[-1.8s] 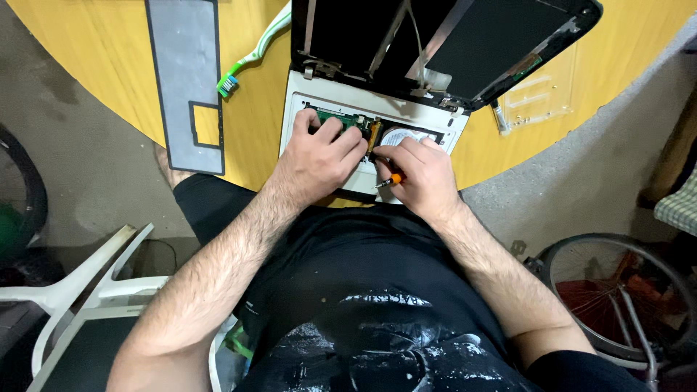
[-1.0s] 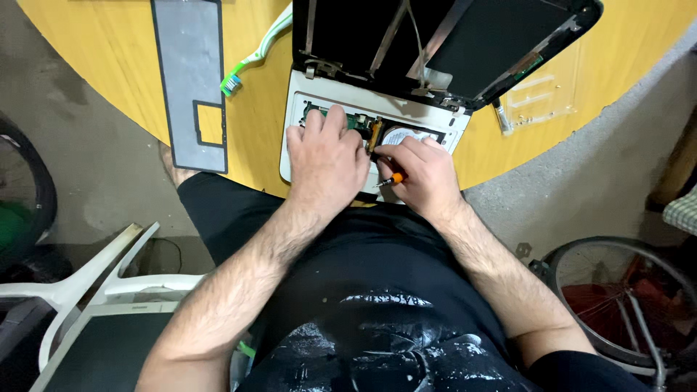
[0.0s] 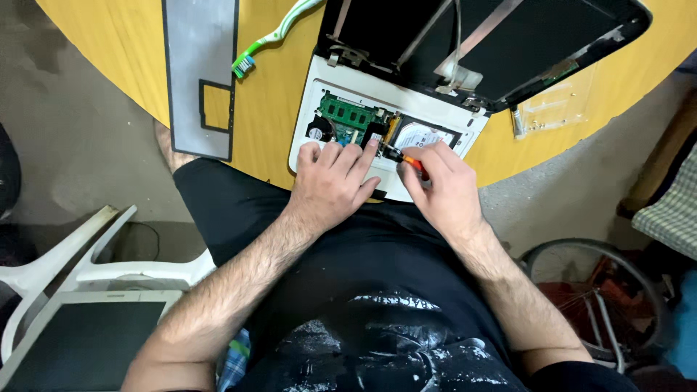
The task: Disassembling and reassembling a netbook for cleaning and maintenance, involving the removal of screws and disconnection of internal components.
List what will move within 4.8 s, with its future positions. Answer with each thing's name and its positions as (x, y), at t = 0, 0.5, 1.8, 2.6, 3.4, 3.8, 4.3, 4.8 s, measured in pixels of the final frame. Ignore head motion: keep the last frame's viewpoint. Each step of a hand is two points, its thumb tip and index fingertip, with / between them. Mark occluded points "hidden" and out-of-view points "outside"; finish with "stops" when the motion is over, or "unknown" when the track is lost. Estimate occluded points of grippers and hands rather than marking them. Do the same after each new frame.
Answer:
orange-handled screwdriver: (412, 162) (407, 164) (407, 164) (413, 164) (435, 142) (429, 140) stops
left hand: (380, 175)/(377, 142) (385, 173)/(378, 139) (380, 180)/(376, 144) (365, 173)/(361, 148) (372, 183)/(371, 147) (369, 177)/(366, 149) (368, 178)/(363, 151) (370, 171)/(365, 152)
right hand: (407, 162)/(403, 153) (401, 162)/(397, 155) (401, 162)/(397, 155) (405, 163)/(401, 158) (422, 138)/(433, 133) (397, 138)/(427, 134) stops

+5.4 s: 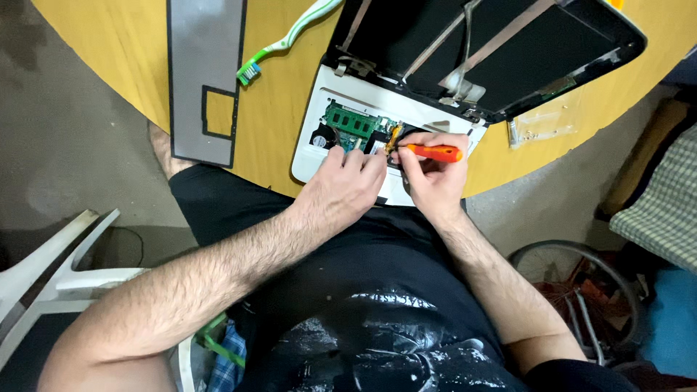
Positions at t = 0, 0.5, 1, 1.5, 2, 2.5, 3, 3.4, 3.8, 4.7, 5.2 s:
orange-handled screwdriver: (430, 152) (426, 154) (430, 153) (431, 153) (429, 156) (432, 156) (428, 152) (426, 152) (465, 170) (572, 188) (594, 129)
left hand: (372, 173)/(376, 158) (368, 169)/(376, 157) (369, 172)/(379, 156) (370, 172)/(376, 158) (372, 170)/(374, 161) (367, 193)/(376, 163) (379, 176)/(383, 154) (382, 177)/(383, 154) (382, 183)/(387, 155) (387, 199)/(394, 177) (382, 188)/(380, 174)
right hand: (400, 148)/(428, 144) (395, 149)/(420, 147) (398, 149)/(425, 146) (401, 147)/(427, 145) (396, 149)/(422, 148) (403, 148)/(428, 147) (400, 148)/(425, 146) (397, 147)/(421, 144) (432, 165)/(460, 161) (564, 176)/(575, 177) (577, 122)/(601, 117)

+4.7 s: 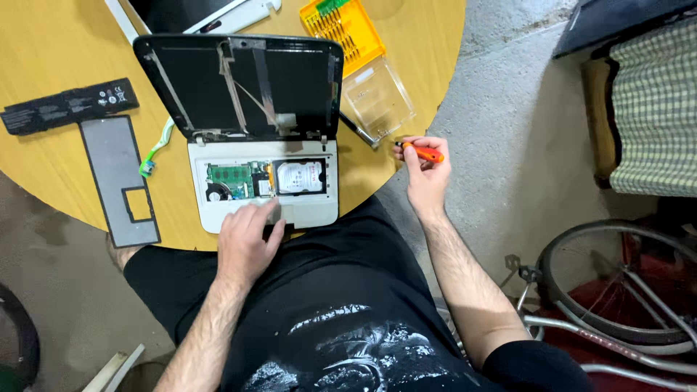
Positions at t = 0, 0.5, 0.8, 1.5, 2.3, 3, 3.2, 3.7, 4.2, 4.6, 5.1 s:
orange-handled screwdriver: (420, 152) (395, 104) (389, 85) (398, 86) (309, 181) (320, 169) (321, 169) (303, 168) (297, 175) (295, 171) (291, 170)
left hand: (283, 221)/(277, 201) (278, 214)/(273, 204) (277, 212)/(274, 206) (277, 206)/(273, 203) (273, 217)/(268, 210) (292, 216)/(275, 188) (293, 219)/(274, 188) (286, 220)/(270, 191) (274, 217)/(269, 196) (270, 213)/(264, 199) (268, 212)/(264, 196)
right hand: (408, 146)/(417, 143) (381, 105)/(393, 94) (374, 89)/(390, 75) (385, 88)/(404, 76) (297, 184)/(311, 171) (308, 172)/(326, 157) (308, 173)/(326, 157) (289, 173)/(309, 155) (284, 181)/(300, 161) (281, 178)/(296, 158) (277, 176)/(292, 157)

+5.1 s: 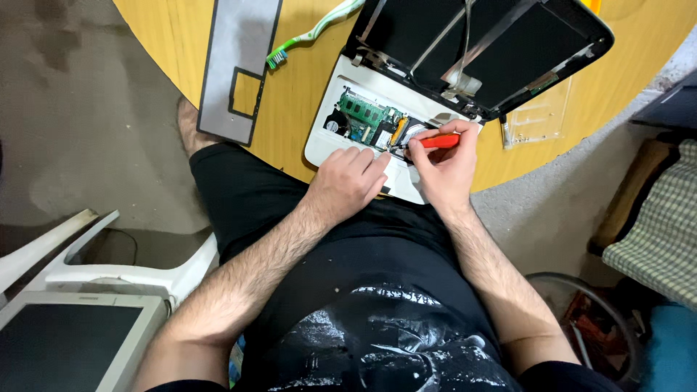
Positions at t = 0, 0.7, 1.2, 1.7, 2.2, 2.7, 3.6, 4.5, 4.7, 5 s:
orange-handled screwdriver: (433, 142) (435, 149) (424, 161) (419, 161) (418, 160) (433, 158) (434, 154) (442, 153) (440, 156) (431, 160)
left hand: (386, 172)/(389, 154) (390, 175)/(391, 147) (388, 174)/(388, 148) (386, 173)/(388, 148) (387, 174)/(390, 146) (386, 171)/(388, 148) (390, 155)/(391, 150) (390, 159)/(387, 150) (387, 162)/(392, 157) (393, 173)/(398, 152)
right hand: (412, 140)/(443, 129) (417, 147)/(447, 140) (408, 157)/(431, 153) (404, 159)/(422, 158) (407, 158)/(415, 156) (418, 156)/(436, 152) (423, 151)/(444, 146) (427, 152)/(456, 142) (420, 152)/(456, 144) (412, 155)/(447, 148)

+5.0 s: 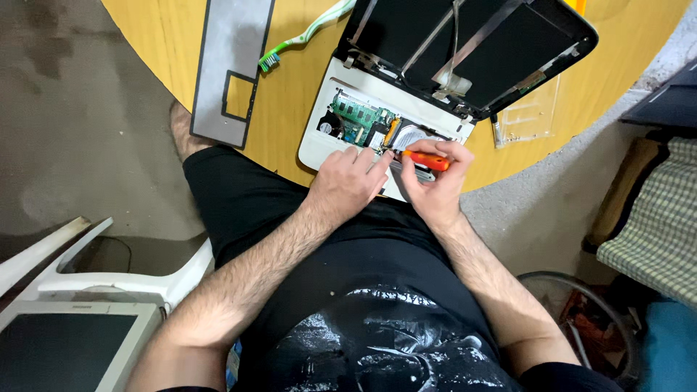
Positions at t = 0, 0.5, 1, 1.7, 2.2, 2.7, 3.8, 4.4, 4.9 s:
orange-handled screwdriver: (424, 159) (415, 160) (411, 160) (397, 154) stops
left hand: (387, 173)/(391, 153) (384, 178)/(389, 153) (383, 175)/(385, 150) (381, 171)/(381, 152) (380, 173)/(383, 152) (378, 171)/(383, 152) (379, 189)/(383, 151) (373, 197)/(382, 153) (372, 195)/(382, 151)
right hand: (405, 155)/(439, 147) (398, 157)/(422, 149) (397, 159)/(415, 153) (402, 154)/(409, 152) (404, 147)/(413, 154) (405, 153)/(410, 156) (404, 153)/(412, 157) (401, 162)/(412, 164) (404, 160)/(407, 159)

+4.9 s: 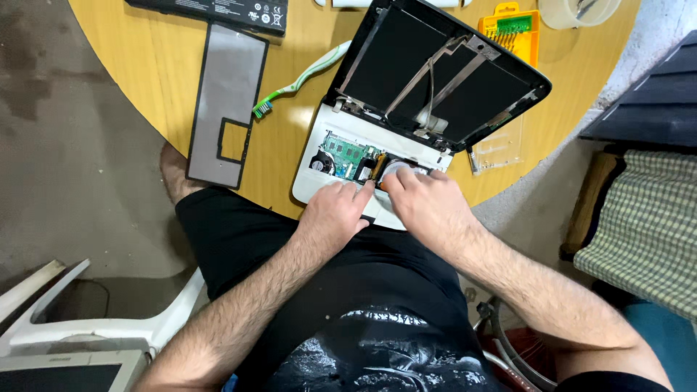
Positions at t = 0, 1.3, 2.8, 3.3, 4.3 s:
right hand: (394, 191)/(397, 190) (391, 196)/(396, 191) (383, 202)/(394, 186) (390, 190)/(397, 191) (388, 192)/(396, 189)

